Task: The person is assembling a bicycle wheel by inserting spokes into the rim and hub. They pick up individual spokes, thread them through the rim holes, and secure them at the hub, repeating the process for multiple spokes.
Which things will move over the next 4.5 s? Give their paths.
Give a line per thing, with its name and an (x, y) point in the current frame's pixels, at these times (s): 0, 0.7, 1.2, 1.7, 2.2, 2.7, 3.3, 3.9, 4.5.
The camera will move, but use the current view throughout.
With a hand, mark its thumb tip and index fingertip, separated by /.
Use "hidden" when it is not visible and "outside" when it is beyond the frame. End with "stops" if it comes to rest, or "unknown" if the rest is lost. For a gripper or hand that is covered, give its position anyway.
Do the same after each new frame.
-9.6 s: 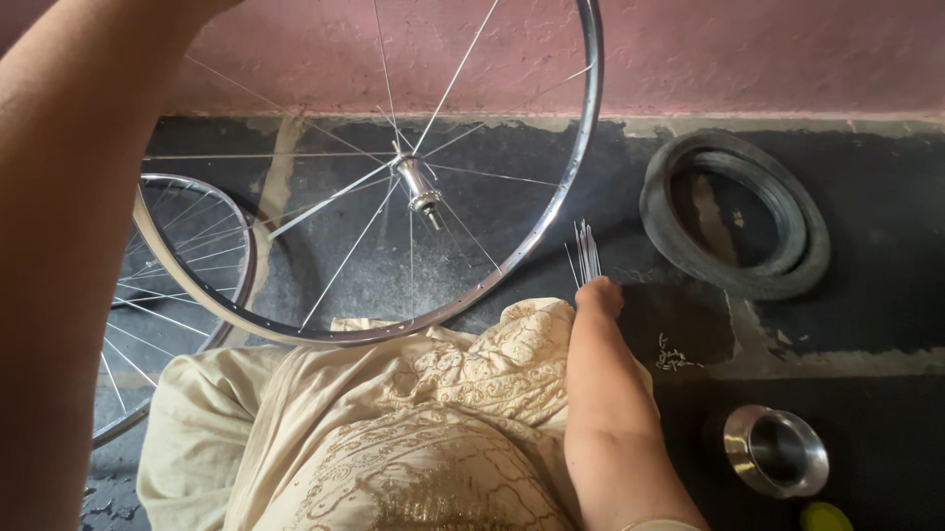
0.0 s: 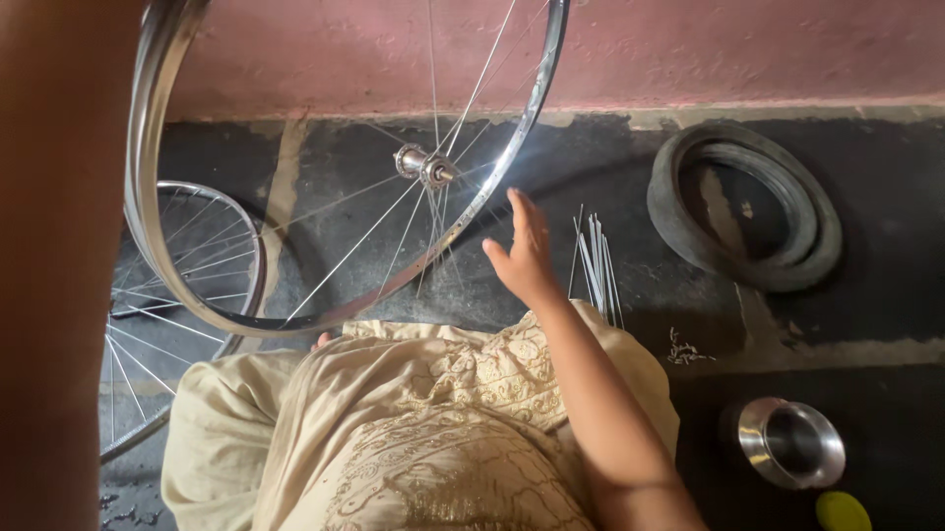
partly laced bicycle wheel: (384, 155) (335, 135) (391, 135) (356, 135) (355, 139) (347, 138) (356, 133) (361, 127) (382, 147)
thin metal spoke: hidden (470, 179) (551, 174) (535, 196) (495, 155) (458, 135) hidden hidden hidden
thin metal spoke: hidden hidden hidden hidden (449, 244) (472, 245) (402, 114) (407, 100) hidden
left hand: (299, 23)/(321, 2) (173, 44)/outside (288, 323)/(244, 267) (233, 189)/(198, 73) (228, 226)/(191, 113) (226, 216)/(187, 97) (241, 234)/(204, 126) (244, 257)/(208, 153) (260, 299)/(223, 222)
right hand: (491, 244)/(511, 193) (503, 189)/(502, 185) (528, 172)/(518, 167) (542, 199)/(531, 187) (497, 308)/(478, 302) (512, 293)/(495, 287) (404, 90)/(387, 67) (391, 78)/(399, 80) (430, 154)/(484, 108)

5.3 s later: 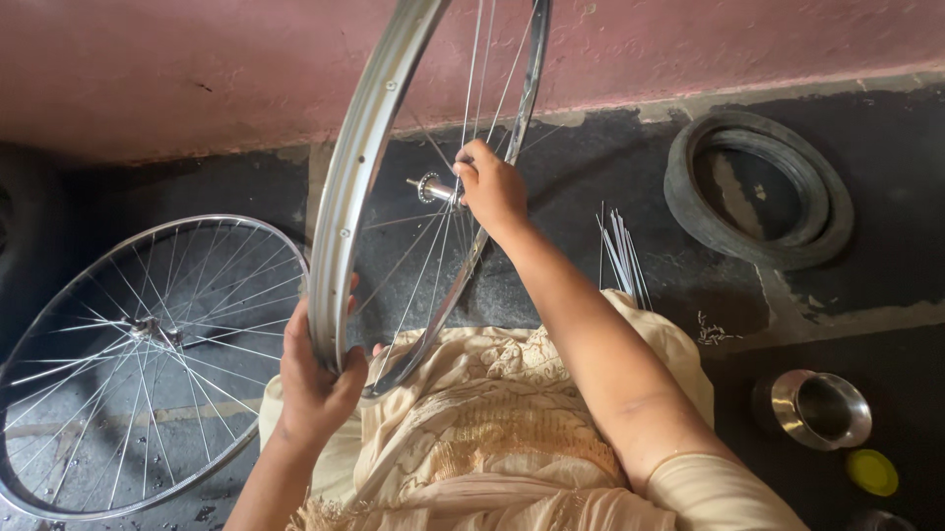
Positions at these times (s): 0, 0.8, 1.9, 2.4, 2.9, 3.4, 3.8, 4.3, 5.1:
partly laced bicycle wheel: (431, 187) (441, 170) (424, 173) (427, 161) (445, 160) (438, 158) (486, 150) (487, 185) (511, 190)
left hand: (350, 349)/(318, 292) (397, 349)/(327, 279) (329, 292)/(355, 232) (308, 266)/(342, 199) (335, 263)/(365, 210) (353, 257)/(365, 216) (521, 205)/(512, 175) (524, 244)/(549, 234) (556, 240)/(571, 240)
right hand: (457, 166)/(461, 160) (460, 176)/(456, 170) (601, 282)/(609, 268) (664, 290)/(676, 279) (692, 336)/(698, 318) (717, 313)/(719, 306) (580, 341)/(582, 332) (540, 388)/(535, 377) (550, 421)/(543, 410)

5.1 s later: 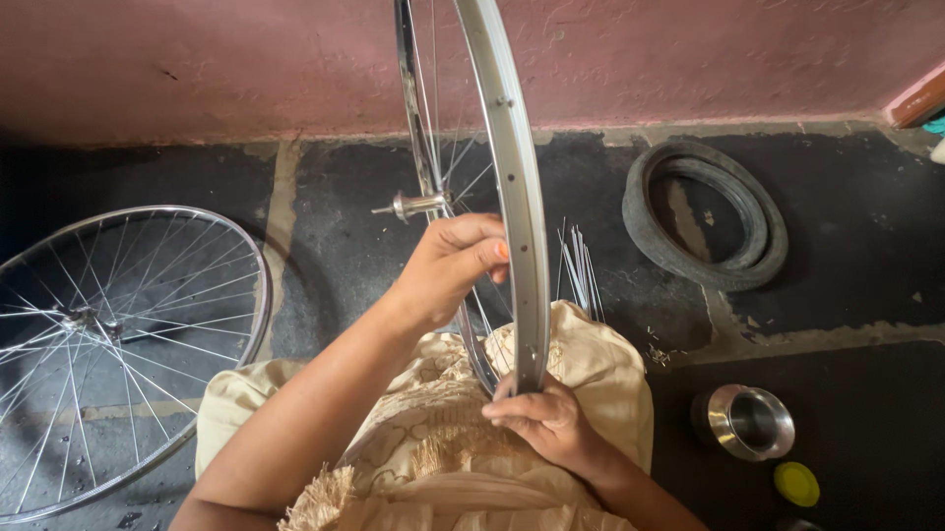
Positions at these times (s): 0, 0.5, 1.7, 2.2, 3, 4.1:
small metal spoke nipple: hidden (582, 300) (493, 222) (489, 225) (491, 234) (494, 236)
left hand: (504, 244)/(518, 245) (486, 234)/(496, 227) (489, 227)/(500, 221) (486, 229)/(499, 225) (483, 235)/(501, 217) (485, 231)/(504, 229)
right hand: (493, 424)/(487, 412) (590, 312)/(587, 299) (497, 227)/(500, 214) (497, 240)/(494, 219) (513, 264)/(499, 233) (487, 355)/(531, 312)

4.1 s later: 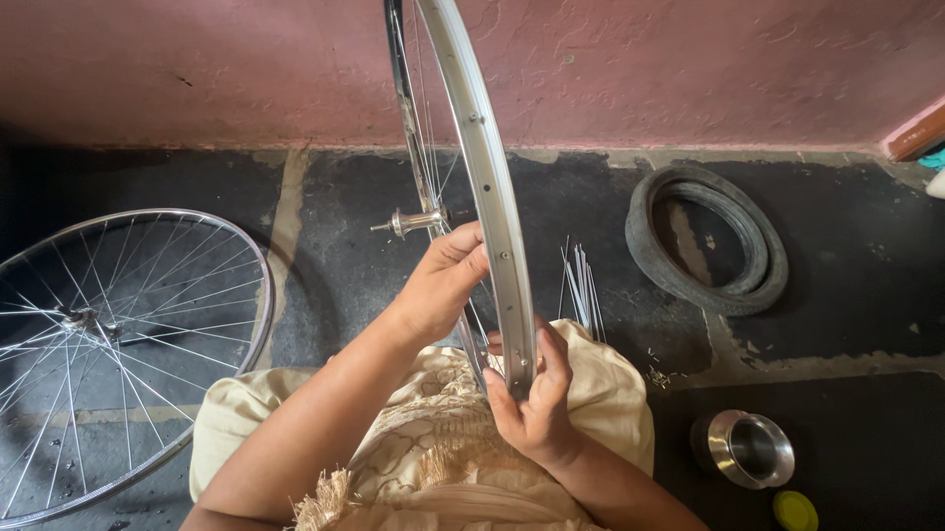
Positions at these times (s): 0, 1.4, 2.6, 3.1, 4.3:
partly laced bicycle wheel: (462, 209) (465, 206) (403, 199) (385, 192) (417, 194)
left hand: (496, 251)/(514, 249) (499, 247)/(518, 238) (368, 255)/(361, 170) (264, 240)/(280, 166) (344, 307)/(361, 242)
right hand: (491, 373)/(539, 333) (494, 373)/(540, 333) (425, 367)/(420, 313) (431, 286)/(419, 247) (415, 197)/(419, 191)

